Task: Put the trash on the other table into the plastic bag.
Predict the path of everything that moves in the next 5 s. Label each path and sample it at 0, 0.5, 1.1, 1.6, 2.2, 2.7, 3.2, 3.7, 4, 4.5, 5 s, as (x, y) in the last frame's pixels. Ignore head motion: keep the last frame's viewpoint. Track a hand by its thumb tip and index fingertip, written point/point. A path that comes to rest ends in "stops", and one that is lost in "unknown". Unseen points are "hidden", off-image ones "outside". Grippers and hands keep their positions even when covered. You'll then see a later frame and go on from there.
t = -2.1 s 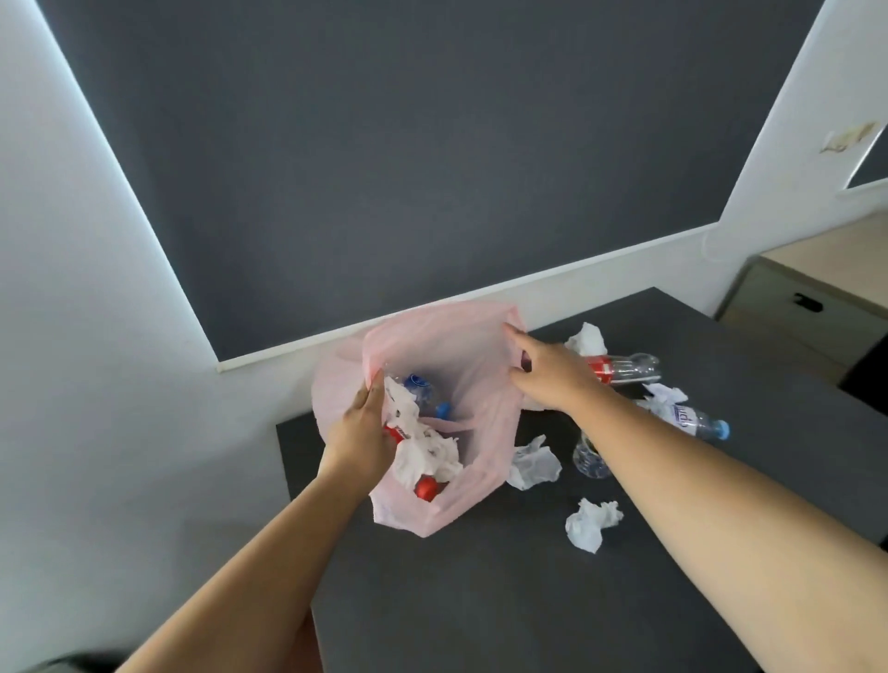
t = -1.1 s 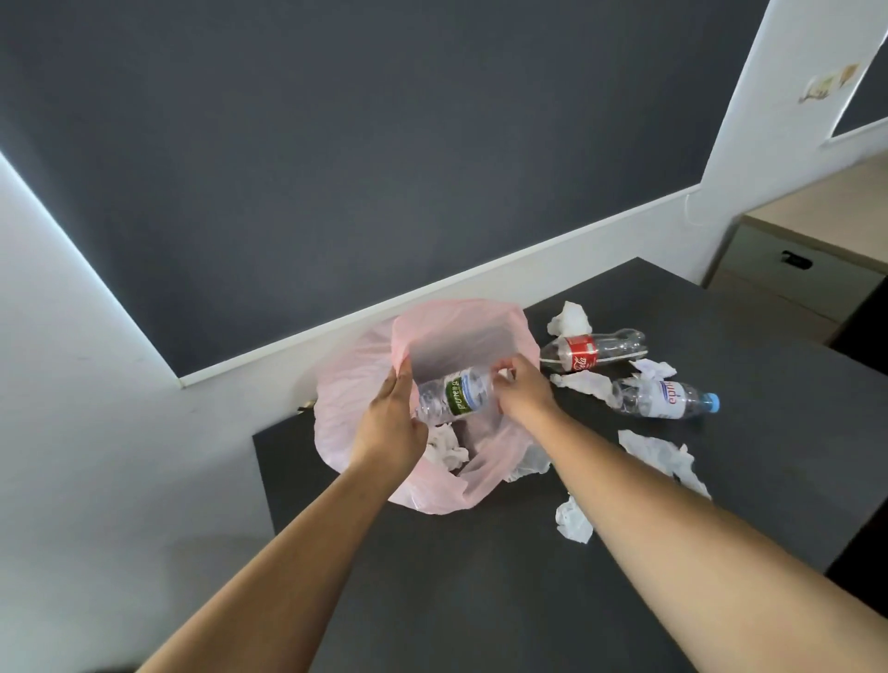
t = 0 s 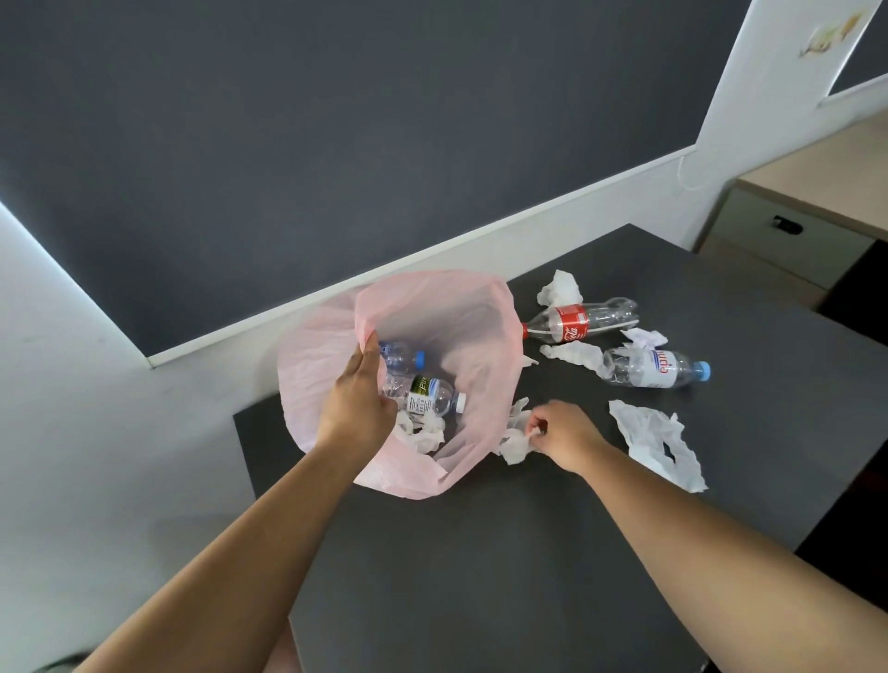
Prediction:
pink plastic bag: (405, 382) (400, 381) (389, 388) (376, 382) (376, 383) (390, 368) (390, 370) (391, 393) (385, 400) (433, 379) (492, 399)
crumpled white tissue: (550, 462) (532, 439) (410, 368) (410, 368) (410, 368) (410, 368) (410, 368) hidden hidden hidden hidden
crumpled white tissues: (515, 436) (515, 436) (515, 436) (515, 436) (515, 436) (506, 406) (497, 370) (381, 368) (387, 420) stops
large torn white tissue: (658, 443) (658, 443) (658, 443) (658, 443) (658, 443) (658, 443) (658, 443) (658, 443) (658, 443) (658, 443) (639, 428)
left hand: (376, 395)/(368, 323) (365, 396)/(355, 325) (342, 395)/(321, 325) (331, 389)/(303, 327) (425, 395)/(379, 330) (409, 374)/(364, 313) (408, 375)/(366, 316) (368, 387)/(352, 318) (337, 395)/(315, 333) (363, 407)/(342, 331) (452, 412)/(456, 336)
right hand: (534, 438)/(529, 437) (543, 432)/(536, 436) (493, 366)/(477, 360) (470, 377)/(455, 356) (448, 369)/(418, 361) (473, 386)/(479, 341) (516, 386)/(509, 385) (413, 389)/(402, 355) (469, 378)/(470, 377) (548, 384)/(535, 361) (647, 444)/(659, 399)

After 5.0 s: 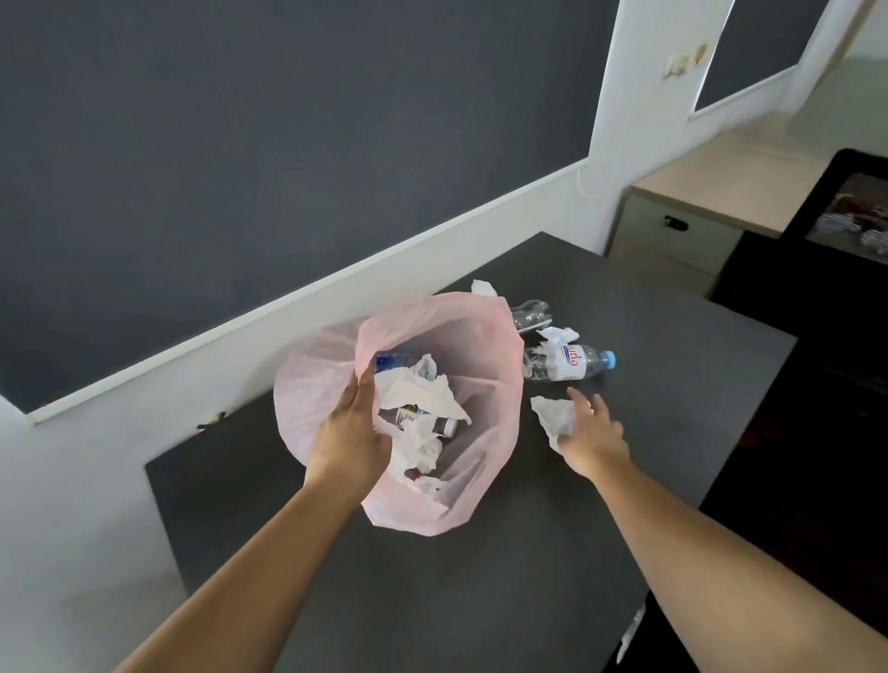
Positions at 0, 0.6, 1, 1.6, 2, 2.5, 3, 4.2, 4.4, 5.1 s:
pink plastic bag: (407, 409) (402, 404) (399, 412) (394, 410) (604, 365) outside (775, 266) (566, 384) (610, 369) (592, 358)
blue-capped water bottle: (569, 362) (569, 362) (569, 362) (569, 362) (569, 362) (569, 362) (569, 362) (569, 362) (569, 362) (634, 283)
large torn white tissue: (555, 419) (478, 339) (710, 299) stops
left hand: (368, 428)/(366, 353) (372, 421)/(362, 343) (341, 434)/(329, 365) (239, 512)/(219, 394) (404, 433)/(372, 249) outside (732, 282)/(706, 166) (638, 451)/(578, 430) (638, 413)/(595, 414) (617, 408)/(571, 394)
right hand: (564, 433)/(571, 391) (496, 341)/(488, 342) (496, 385)/(492, 372) (541, 340)/(521, 297) (845, 283)/(810, 199) outside (857, 222)/(815, 178) (538, 333)/(493, 314) (556, 330)/(517, 294) (614, 305)/(584, 318)

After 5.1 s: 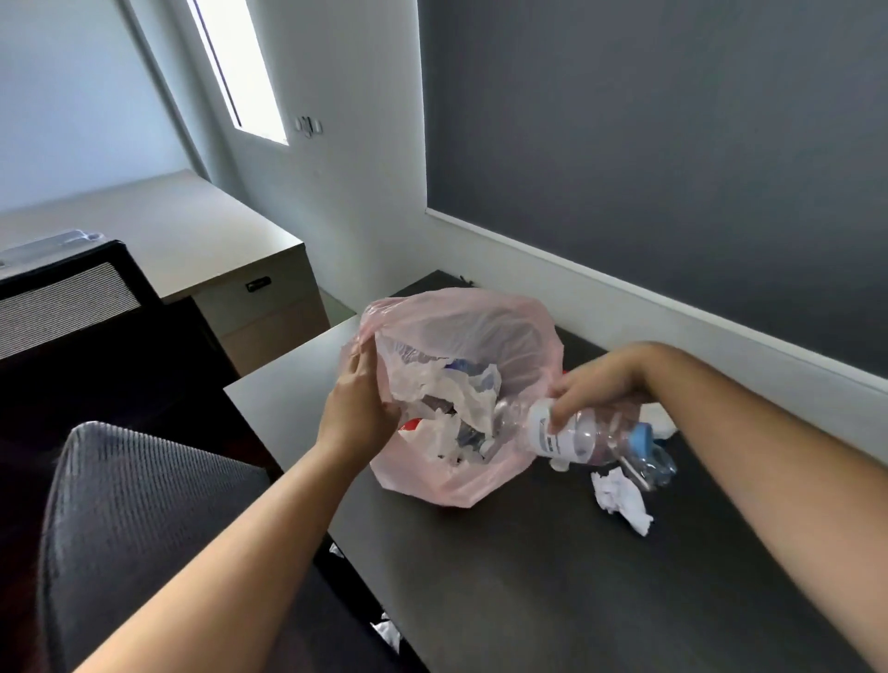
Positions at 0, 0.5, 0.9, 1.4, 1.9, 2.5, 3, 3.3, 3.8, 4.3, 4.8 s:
pink plastic bag: (458, 394) (450, 387) (459, 391) (473, 385) (471, 386) (471, 385) (478, 390) (476, 389) (478, 394) (483, 405) (472, 404)
blue-capped water bottle: (572, 432) (456, 403) stops
Coca-Cola bottle: (645, 465) (645, 465) (601, 411) (652, 391) (478, 371) (485, 376) stops
white tissue wad: (658, 420) (658, 420) (658, 420) (658, 420) (658, 420) (658, 420) (598, 397) (595, 393) (463, 370) hidden hidden
twisted white tissue: (559, 462) (559, 462) (559, 462) (559, 462) (559, 462) (559, 462) (568, 435) (590, 412) (465, 373) hidden hidden
crumpled white paper: (622, 500) (622, 500) (622, 500) (622, 500) (622, 500) (622, 500) (622, 500) (622, 500) (609, 498) (599, 497) (486, 386)
left hand: (398, 400)/(371, 324) (392, 395)/(375, 318) (416, 404)/(396, 322) (448, 392)/(431, 307) (457, 385)/(432, 312) (465, 388)/(448, 316) (452, 406)/(445, 329) (443, 399)/(433, 326) (462, 386)/(442, 315) (483, 419)/(461, 346) (448, 407)/(434, 333)
right hand: (550, 430)/(546, 421) (484, 359)/(480, 363) (607, 448)/(631, 423) (674, 401)/(666, 382) (484, 375)/(496, 366) (576, 344)/(575, 337) (551, 436)/(577, 423) (589, 405)/(585, 403) (479, 406)/(473, 362) (590, 518)/(589, 489) (495, 409)/(501, 361)

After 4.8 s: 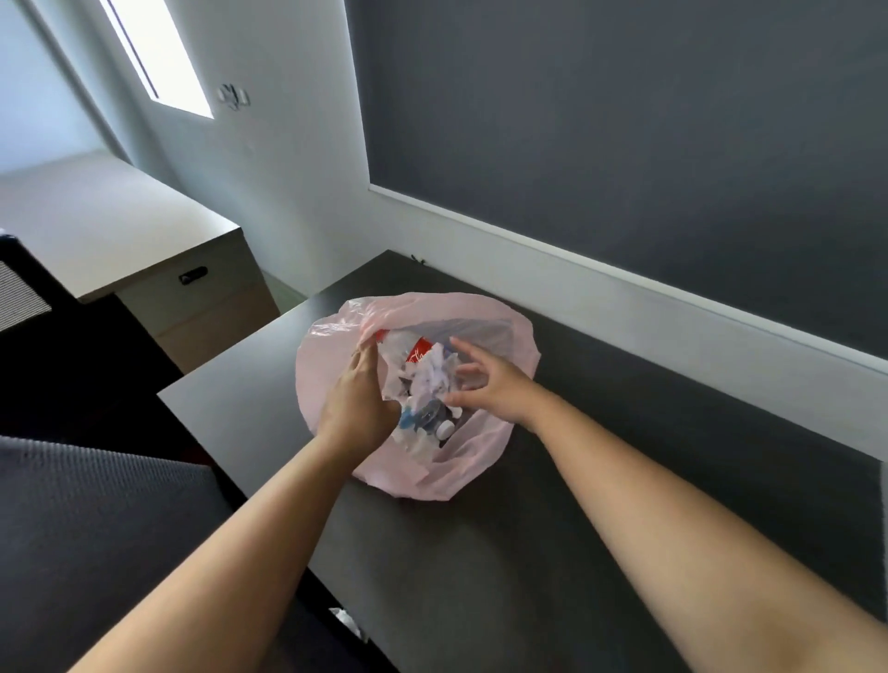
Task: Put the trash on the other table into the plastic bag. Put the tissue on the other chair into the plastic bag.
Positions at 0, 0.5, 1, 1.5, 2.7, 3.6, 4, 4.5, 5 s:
pink plastic bag: (419, 393) (417, 394) (423, 332) (447, 378) (443, 384) stops
crumpled white paper: (434, 372) (490, 408) (490, 408) (490, 408) (490, 408) (490, 408) (490, 408) hidden hidden
black mesh office chair: (104, 548) (104, 548) (104, 548) (104, 548) (264, 661) outside outside (38, 591) (38, 591)
left hand: (394, 398)/(373, 321) (354, 400)/(333, 323) (322, 383)/(291, 318) (332, 369)/(322, 295) outside/(101, 644) outside outside outside outside
right hand: (443, 396)/(449, 345) (475, 408)/(490, 389) (528, 270)/(514, 234) (554, 390)/(535, 358) outside outside outside outside outside

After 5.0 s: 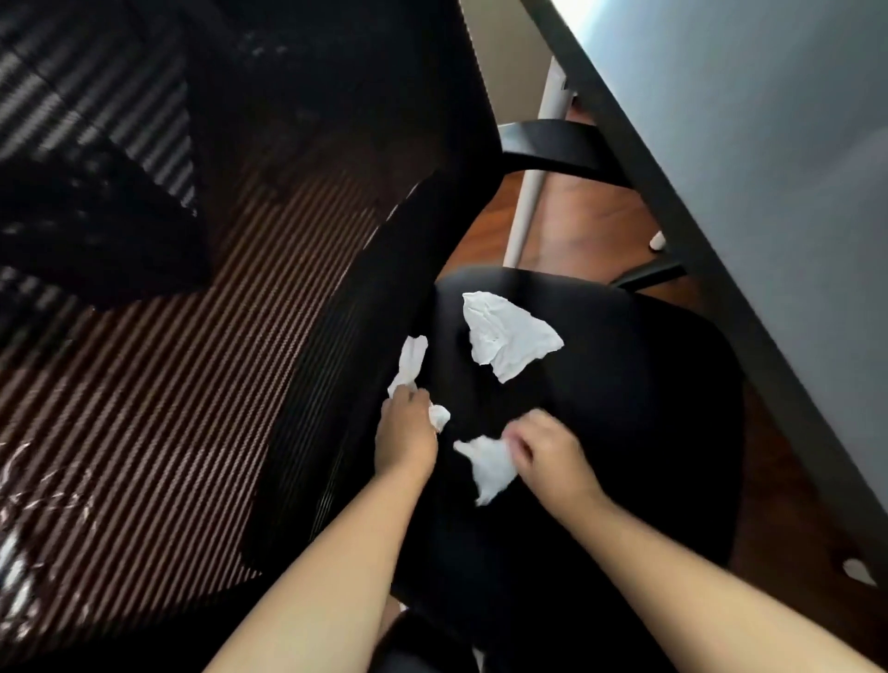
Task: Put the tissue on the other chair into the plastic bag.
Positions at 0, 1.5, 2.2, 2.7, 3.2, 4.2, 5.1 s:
black mesh office chair: (333, 361) (333, 361) (333, 361) (333, 361) (336, 266) (508, 460) outside
long crumpled white tissue: (413, 377) outside outside stops
small white tissue: (487, 465) outside outside stops
triangular white tissue: (506, 334) outside outside stops
left hand: (422, 411)/(425, 404) outside outside unknown

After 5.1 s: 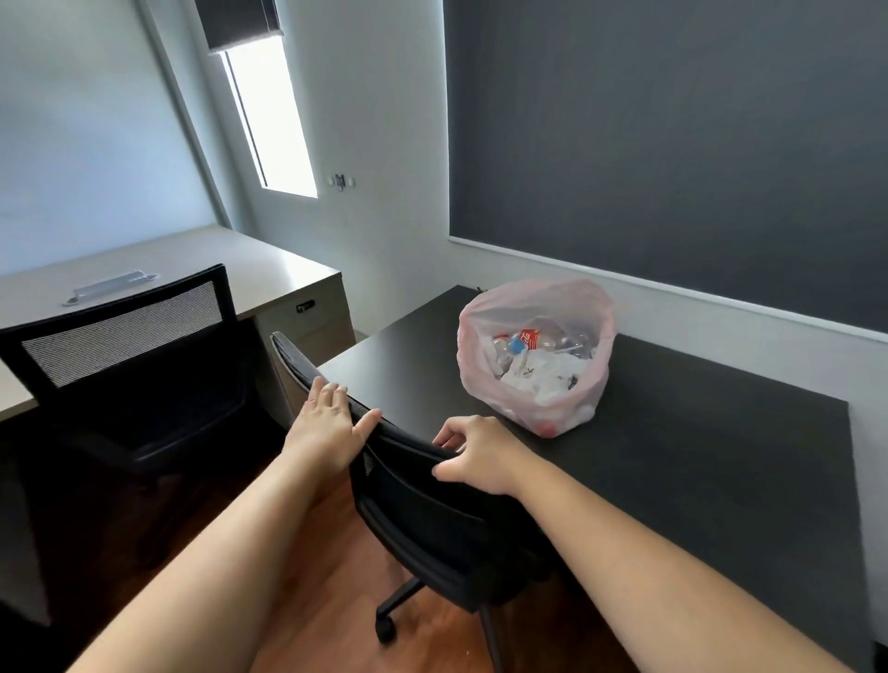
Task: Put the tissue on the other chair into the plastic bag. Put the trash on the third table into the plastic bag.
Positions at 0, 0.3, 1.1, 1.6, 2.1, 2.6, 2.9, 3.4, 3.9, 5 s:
pink plastic bag: (536, 355) (536, 355) (534, 352) (608, 283) outside hidden hidden hidden hidden hidden
black mesh office chair: (416, 493) (440, 478) (440, 478) hidden hidden hidden hidden hidden hidden hidden
left hand: (375, 407)/(338, 381) (425, 384)/(400, 359) (492, 367)/(477, 344) (550, 266)/(564, 237) outside unknown
right hand: (436, 472)/(434, 452) (473, 404)/(478, 412) (577, 339)/(577, 327) (688, 265)/(678, 253) outside unknown

